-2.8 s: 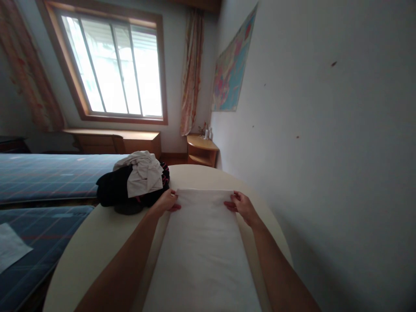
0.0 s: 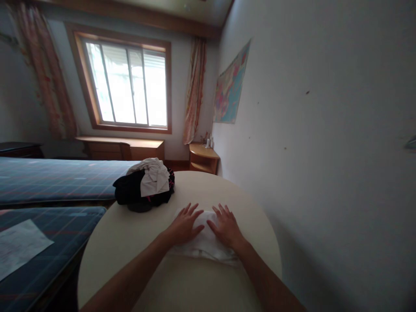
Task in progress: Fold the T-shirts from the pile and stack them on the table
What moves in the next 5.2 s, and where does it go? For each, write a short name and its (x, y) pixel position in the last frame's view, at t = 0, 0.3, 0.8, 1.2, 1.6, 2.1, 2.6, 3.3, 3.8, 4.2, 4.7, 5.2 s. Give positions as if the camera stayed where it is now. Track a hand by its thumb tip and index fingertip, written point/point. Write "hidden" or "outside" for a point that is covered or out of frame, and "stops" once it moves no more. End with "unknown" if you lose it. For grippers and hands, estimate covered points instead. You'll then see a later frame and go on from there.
white T-shirt: (203, 237) (204, 236) (197, 233) (199, 232) (199, 232) (205, 234) (210, 228) (212, 217) (229, 200) (241, 193) (242, 193) (247, 195)
left hand: (201, 227)/(202, 214) (200, 231)/(197, 215) (181, 215)/(182, 208) (179, 211)/(181, 209) (185, 216)/(190, 211) (204, 243)/(208, 224) (206, 249)/(216, 247) (191, 222)/(195, 220) (190, 224)/(192, 218) stops
right hand: (210, 222)/(213, 210) (208, 228)/(213, 214) (194, 246)/(193, 225) (195, 251)/(194, 233) (201, 237)/(196, 236) (212, 228)/(213, 217) (220, 224)/(222, 216) (199, 255)/(199, 226) (214, 213)/(218, 202) (234, 202)/(237, 196) (236, 205)/(238, 198) (231, 210)/(232, 202)

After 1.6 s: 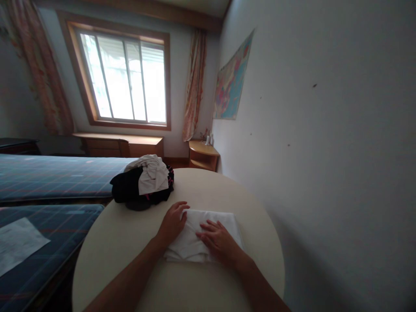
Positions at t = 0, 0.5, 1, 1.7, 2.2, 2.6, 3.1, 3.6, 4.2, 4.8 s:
white T-shirt: (200, 234) (207, 236) (211, 229) (214, 217) (230, 199) (243, 191) (244, 192) (248, 194) stops
white T-shirt: (151, 173) (151, 173) (151, 173) (151, 173) (151, 173) (151, 173) (151, 173) (151, 173) (155, 172) (161, 171)
left hand: (185, 214)/(190, 209) (204, 243)/(209, 223) (206, 249)/(216, 247) (191, 221)/(195, 218) (190, 223)/(192, 216) (190, 223)/(192, 215) (190, 223)/(192, 215) (189, 222)/(192, 215) (154, 172)/(147, 162) (160, 162)/(162, 160)
right hand: (202, 237)/(196, 235) (212, 227)/(214, 216) (220, 223)/(222, 215) (199, 254)/(199, 225) (214, 211)/(218, 200) (234, 200)/(237, 194) (237, 203)/(238, 196) (231, 208)/(232, 200) (221, 210)/(221, 204) (221, 210)/(220, 205)

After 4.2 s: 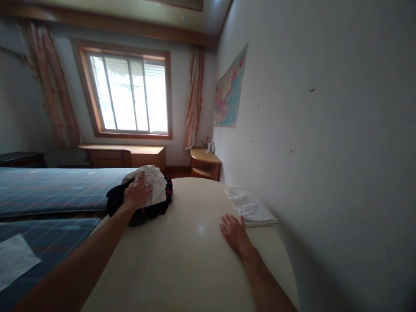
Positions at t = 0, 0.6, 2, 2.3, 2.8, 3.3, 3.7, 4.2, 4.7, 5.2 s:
white T-shirt: (151, 184) (156, 183) hidden (208, 231) (205, 232) (203, 232) (198, 243) (191, 242) (198, 245) (197, 240)
black T-shirt: (116, 198) (116, 198) (142, 219) (145, 215) (144, 167) (141, 196) (138, 201) stops
left hand: (150, 184)/(144, 173) (156, 174)/(158, 172) (164, 230)/(164, 203) (150, 213)/(158, 200) (138, 167)/(134, 156) (168, 200)/(162, 179) (199, 226)/(197, 220) (174, 208)/(182, 210) (195, 244)/(202, 239) (205, 268)/(219, 269)

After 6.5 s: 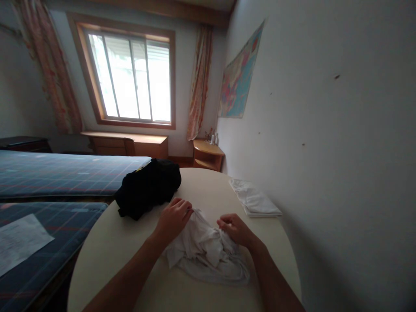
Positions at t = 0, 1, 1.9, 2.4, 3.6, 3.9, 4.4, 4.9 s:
white T-shirt: (205, 250) (201, 248) (193, 244) (195, 233) (197, 219) (194, 216) (196, 216) (198, 212)
left hand: (191, 210)/(190, 211) (186, 208)/(186, 210) (168, 196)/(168, 194) (174, 203)/(174, 205) (174, 204)/(174, 202) (176, 203)/(176, 197) (163, 198)/(163, 195) (197, 239)/(200, 232)
right hand: (218, 221)/(220, 232) (231, 215)/(230, 221) (225, 229)/(225, 207) (255, 199)/(255, 197) (238, 206)/(237, 205) (199, 250)/(198, 239) (246, 198)/(246, 199) (236, 209)/(234, 195)

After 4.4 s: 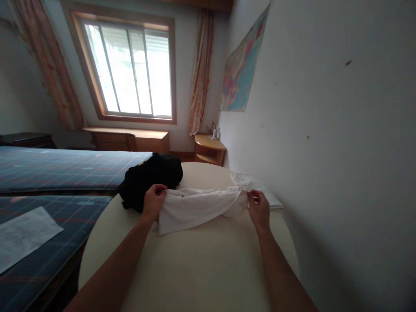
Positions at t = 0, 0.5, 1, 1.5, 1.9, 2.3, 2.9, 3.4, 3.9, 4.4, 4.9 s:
white T-shirt: (198, 208) (200, 205) (203, 203) (205, 203) (206, 236) (209, 240) (208, 257) (204, 259) (208, 253) (206, 252) (205, 253)
left hand: (165, 191)/(166, 188) (199, 230)/(202, 224) (191, 208)/(192, 210) (188, 210)/(193, 211) (201, 226)/(204, 220) (211, 258)/(216, 227) (193, 239)/(197, 220) (169, 216)/(171, 207) (160, 198)/(163, 198) (190, 223)/(191, 212) (192, 214)/(197, 208)
right hand: (248, 191)/(248, 192) (238, 202)/(235, 189) (238, 196)/(236, 196) (243, 195)/(242, 195) (235, 200)/(232, 203) (220, 222)/(217, 216) (226, 247)/(222, 228) (232, 220)/(231, 214) (260, 202)/(258, 199) (230, 217)/(226, 208) (233, 217)/(228, 212)

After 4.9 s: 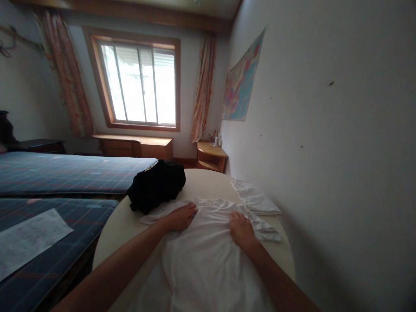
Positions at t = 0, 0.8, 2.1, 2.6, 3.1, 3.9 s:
left hand: (193, 217)/(198, 212) (185, 206)/(185, 205) (172, 212)/(172, 206) (177, 201)/(175, 191) (185, 210)/(184, 196) (166, 208)/(169, 203)
right hand: (231, 221)/(228, 217) (226, 222)/(216, 212) (228, 220)/(221, 211) (224, 218)/(222, 210) (223, 219)/(222, 209) (220, 219)/(222, 209)

